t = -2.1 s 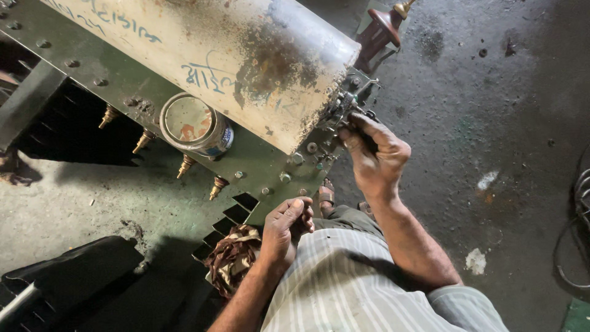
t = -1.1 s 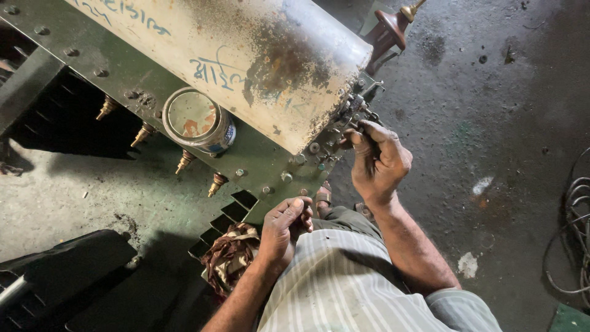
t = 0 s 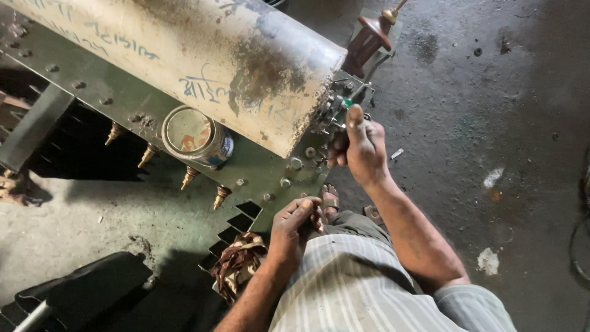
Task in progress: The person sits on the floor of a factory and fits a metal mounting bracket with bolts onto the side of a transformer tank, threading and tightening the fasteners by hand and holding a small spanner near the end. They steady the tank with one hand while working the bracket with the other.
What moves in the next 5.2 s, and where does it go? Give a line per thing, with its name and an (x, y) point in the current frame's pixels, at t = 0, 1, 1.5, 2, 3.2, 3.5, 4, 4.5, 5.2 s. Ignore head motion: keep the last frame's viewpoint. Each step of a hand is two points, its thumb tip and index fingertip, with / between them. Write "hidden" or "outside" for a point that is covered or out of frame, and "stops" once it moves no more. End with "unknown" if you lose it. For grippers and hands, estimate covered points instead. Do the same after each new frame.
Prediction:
small steel nut: hidden hidden hidden (317, 152) hidden hidden (325, 145) stops
left hand: (306, 203)/(318, 204) (293, 192)/(307, 190) (305, 167)/(317, 161) (313, 156)/(324, 150) (322, 142)/(319, 163) (322, 144)/(328, 144) (317, 149)/(326, 147) (340, 133)/(333, 157) (307, 141)/(328, 152)
right hand: (358, 115)/(345, 143) (347, 124)/(344, 134) (330, 133)/(334, 163) (357, 160)/(366, 159) (348, 138)/(351, 127) (345, 123)/(346, 103) (342, 114)/(342, 91) (344, 118)/(341, 103) (332, 121)/(328, 116)

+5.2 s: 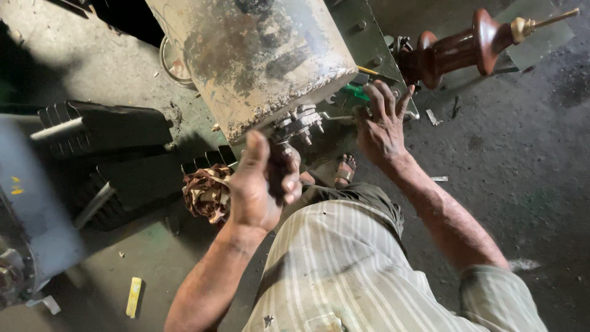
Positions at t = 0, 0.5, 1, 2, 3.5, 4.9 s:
silver ring spanner: (367, 117) (351, 161) (349, 167) (351, 168) (348, 177) (350, 200)
left hand: (261, 139)/(287, 159) (283, 142)/(295, 153) (274, 139)/(288, 147) (287, 138)/(288, 151) (277, 137)/(283, 146) (252, 126)/(268, 136)
right hand: (358, 117)/(356, 110) (360, 156)/(359, 150) (358, 165)/(357, 161) (356, 169)/(358, 165) (347, 179)/(349, 173) (345, 198)/(352, 193)

